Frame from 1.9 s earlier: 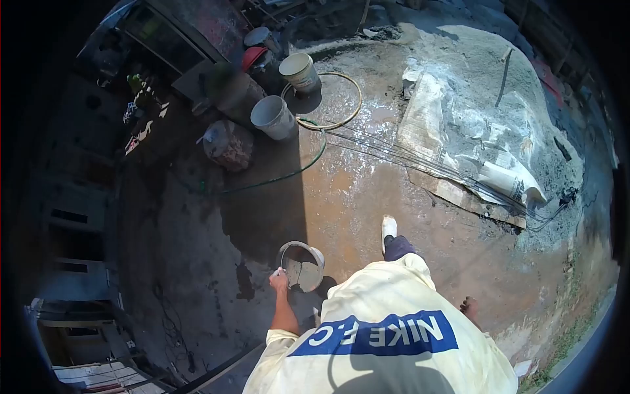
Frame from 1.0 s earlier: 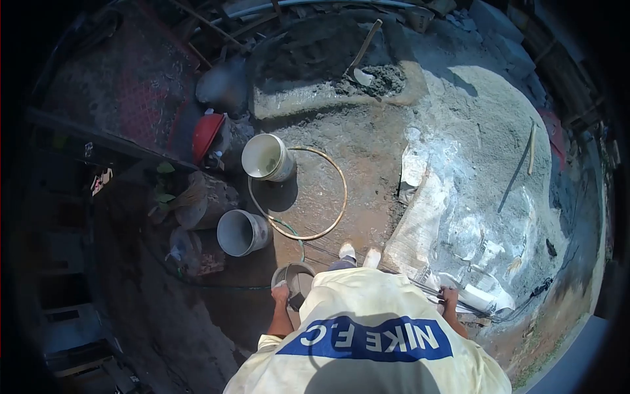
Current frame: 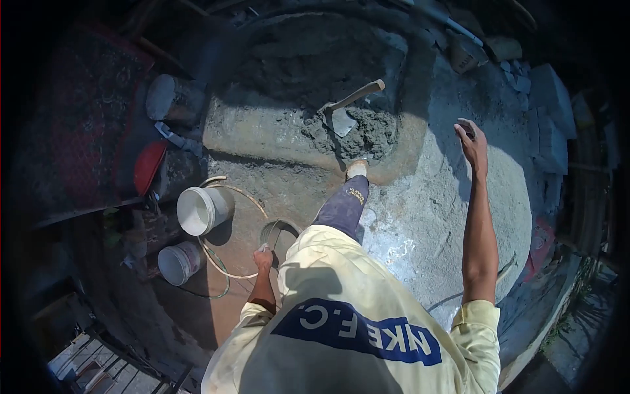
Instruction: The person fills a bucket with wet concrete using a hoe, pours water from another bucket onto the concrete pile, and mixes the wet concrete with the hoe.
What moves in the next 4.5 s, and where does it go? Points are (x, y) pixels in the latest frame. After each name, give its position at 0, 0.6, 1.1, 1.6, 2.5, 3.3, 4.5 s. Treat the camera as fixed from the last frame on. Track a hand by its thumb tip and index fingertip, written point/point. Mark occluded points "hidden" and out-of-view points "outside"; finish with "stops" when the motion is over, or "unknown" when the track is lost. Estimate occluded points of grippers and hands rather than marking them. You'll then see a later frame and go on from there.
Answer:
small gray cement-stained bucket with wire handle: (280, 239) (328, 231) (331, 213) (304, 203) (298, 193) stops
hoe with wooden handle: (349, 100) (349, 100) (349, 100) (350, 109) (356, 86) (383, 112) (359, 114)
left hand: (267, 246)/(265, 246) (317, 237)/(312, 239) (325, 225)/(327, 226) (298, 200)/(300, 208) (430, 100)/(434, 107) (397, 128)/(391, 134) (384, 155)/(380, 156)
right hand: (457, 125)/(459, 120) (471, 143)/(469, 143) (373, 69)/(381, 73) (371, 115)/(368, 108) (372, 97)/(373, 95) (381, 115)/(381, 116) (359, 118)/(364, 119)

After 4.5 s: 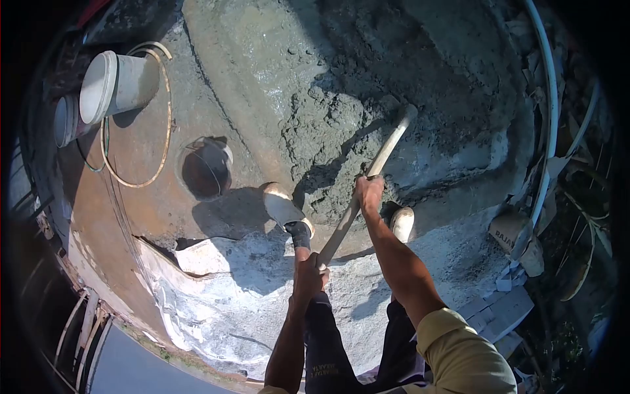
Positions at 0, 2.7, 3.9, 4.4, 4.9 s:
hoe with wooden handle: (369, 177) (353, 203) (196, 240) (170, 168) (327, 165)
left hand: (324, 268)/(319, 261) (420, 288)/(414, 291) (344, 343)/(311, 314) (365, 292)/(335, 274) (407, 234)/(392, 231)
right hand: (364, 177)/(368, 182) (356, 187)/(359, 188) (208, 232)/(213, 229) (174, 196)/(182, 189) (345, 174)/(348, 174)

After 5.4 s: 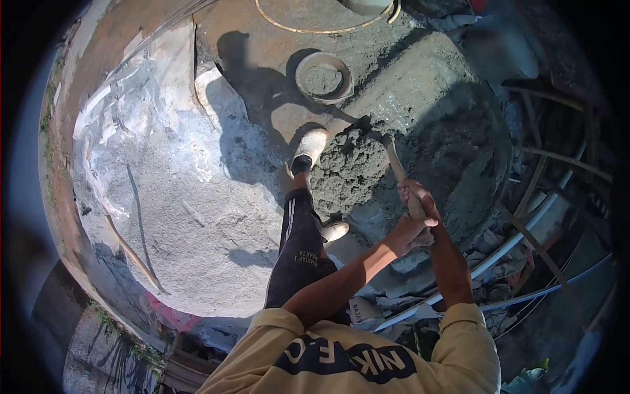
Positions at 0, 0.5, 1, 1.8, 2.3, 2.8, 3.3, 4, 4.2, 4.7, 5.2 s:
hoe with wooden handle: (403, 179) (410, 155) (402, 125) (366, 191) (398, 174) (385, 190) (380, 181) (392, 166) (421, 192) (369, 203) (377, 198)
left hand: (432, 223)/(429, 222) (426, 280)/(412, 243) (353, 241)/(345, 219) (336, 244)/(328, 231) (378, 225)/(376, 229) (384, 242)/(378, 244) (342, 270)/(328, 259) (254, 219)/(254, 208) (336, 253)/(337, 234) (361, 238)/(359, 239) (362, 236)/(362, 227)
right hand: (402, 183)/(403, 186) (398, 155)/(401, 155) (371, 158)/(371, 156) (363, 207)/(367, 205) (392, 173)/(393, 176) (379, 187)/(379, 191) (376, 170)/(378, 174) (376, 157)/(372, 157) (427, 210)/(421, 205) (367, 349)/(364, 350) (373, 287)/(372, 281)

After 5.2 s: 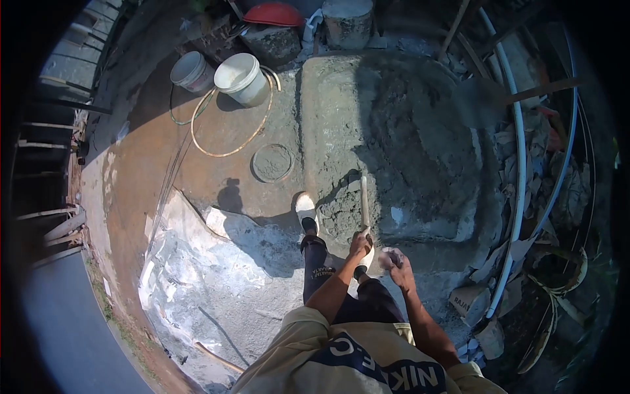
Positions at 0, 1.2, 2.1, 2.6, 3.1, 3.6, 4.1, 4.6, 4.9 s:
left hand: (371, 235)/(368, 228) (189, 274)/(190, 269) (179, 220)/(181, 215) (161, 157)/(164, 156) (147, 124)/(150, 125) (165, 123)/(167, 121) (160, 99)/(165, 109) (183, 94)/(185, 95) (185, 94)/(185, 91)
right hand: (385, 257)/(386, 255) (311, 226)/(316, 221) (273, 158)/(275, 160) (248, 120)/(255, 125) (224, 157)/(226, 160) (257, 127)/(260, 129) (235, 92)/(240, 96) (207, 105)/(212, 107) (210, 98)/(214, 100)

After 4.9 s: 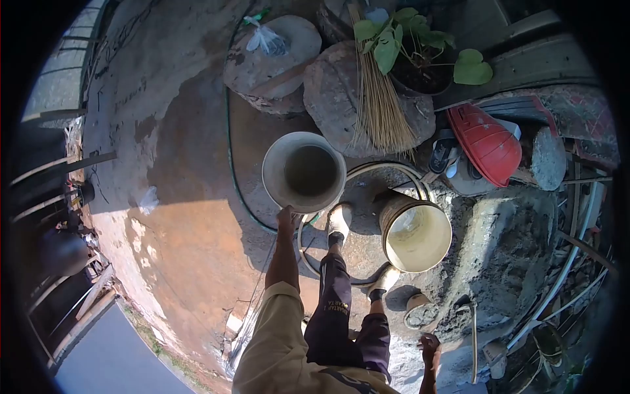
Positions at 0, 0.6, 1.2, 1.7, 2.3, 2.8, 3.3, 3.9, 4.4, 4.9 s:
white plastic bucket with red label: (304, 172) (310, 260) (468, 341) (519, 271) (512, 241) (506, 235) (530, 258) (480, 340) (319, 278) (326, 227)
left hand: (294, 214)/(293, 208) (274, 265)/(266, 255) outside (550, 288)/(543, 271) (517, 259)/(517, 244) (505, 259)/(508, 247) (520, 290)/(527, 278) (493, 389)/(482, 379) (288, 281)/(279, 281) (309, 248)/(312, 247)
right hand: (422, 339)/(423, 336) (393, 371)/(393, 368) (391, 385)/(390, 383) outside/(374, 393) outside outside outside outside outside outside

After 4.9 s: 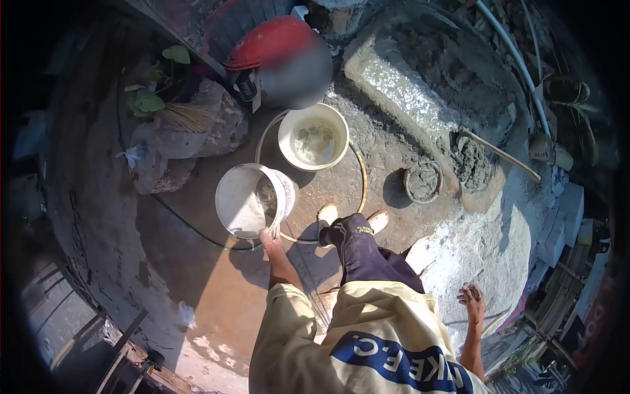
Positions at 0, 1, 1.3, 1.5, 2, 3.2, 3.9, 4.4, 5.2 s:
hoe with wooden handle: (496, 152) (496, 152) (496, 152) (499, 154) (488, 166) (449, 98) (483, 86) (416, 100) (436, 71)
white plastic bucket with red label: (255, 201) (273, 192) stops
left hand: (264, 225)/(267, 223) (364, 208)/(347, 199) (452, 173)/(444, 160) (490, 155)/(484, 146) (465, 169)/(456, 160) (441, 112)/(432, 108) (445, 102)/(438, 96) (406, 111)/(398, 109) (436, 98)/(430, 97)
right hand: (466, 286)/(466, 286) (477, 276)/(478, 277) (501, 189)/(503, 189) (514, 162)/(516, 156) (505, 166)/(505, 167) (454, 82)/(455, 85) (485, 66)/(486, 68) (421, 87)/(421, 91) (438, 58)/(440, 62)

